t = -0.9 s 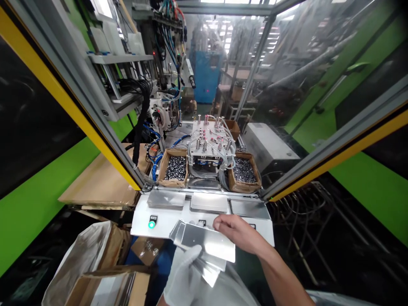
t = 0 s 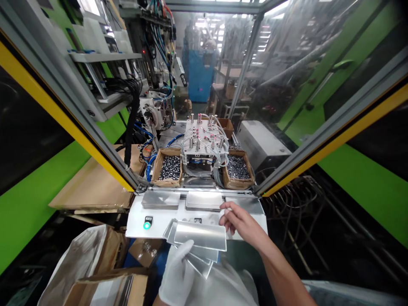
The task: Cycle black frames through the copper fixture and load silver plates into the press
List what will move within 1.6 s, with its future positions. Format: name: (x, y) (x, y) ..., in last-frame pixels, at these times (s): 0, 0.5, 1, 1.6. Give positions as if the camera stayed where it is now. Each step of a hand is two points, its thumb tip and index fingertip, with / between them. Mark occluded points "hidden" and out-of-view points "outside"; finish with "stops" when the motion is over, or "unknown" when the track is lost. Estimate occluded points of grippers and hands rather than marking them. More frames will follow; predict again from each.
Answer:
silver plate: (201, 235) (209, 208) (202, 200) hidden
left hand: (188, 258)/(190, 244) (192, 243)/(196, 234) unknown
right hand: (222, 212)/(219, 213) (215, 209)/(209, 209) (216, 205)/(209, 200) (214, 207)/(210, 207)

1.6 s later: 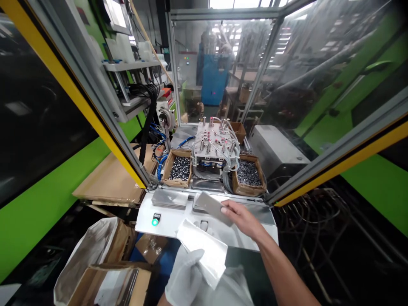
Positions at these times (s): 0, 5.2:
right hand: (221, 211)/(217, 211) (203, 208)/(202, 214)

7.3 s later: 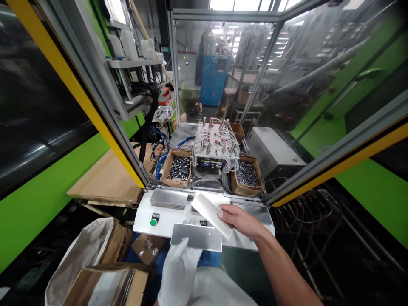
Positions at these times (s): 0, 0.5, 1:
silver plate: (212, 215) (214, 218) (217, 204)
right hand: (218, 213)/(214, 216) (219, 213)/(214, 220) (223, 205)/(216, 204)

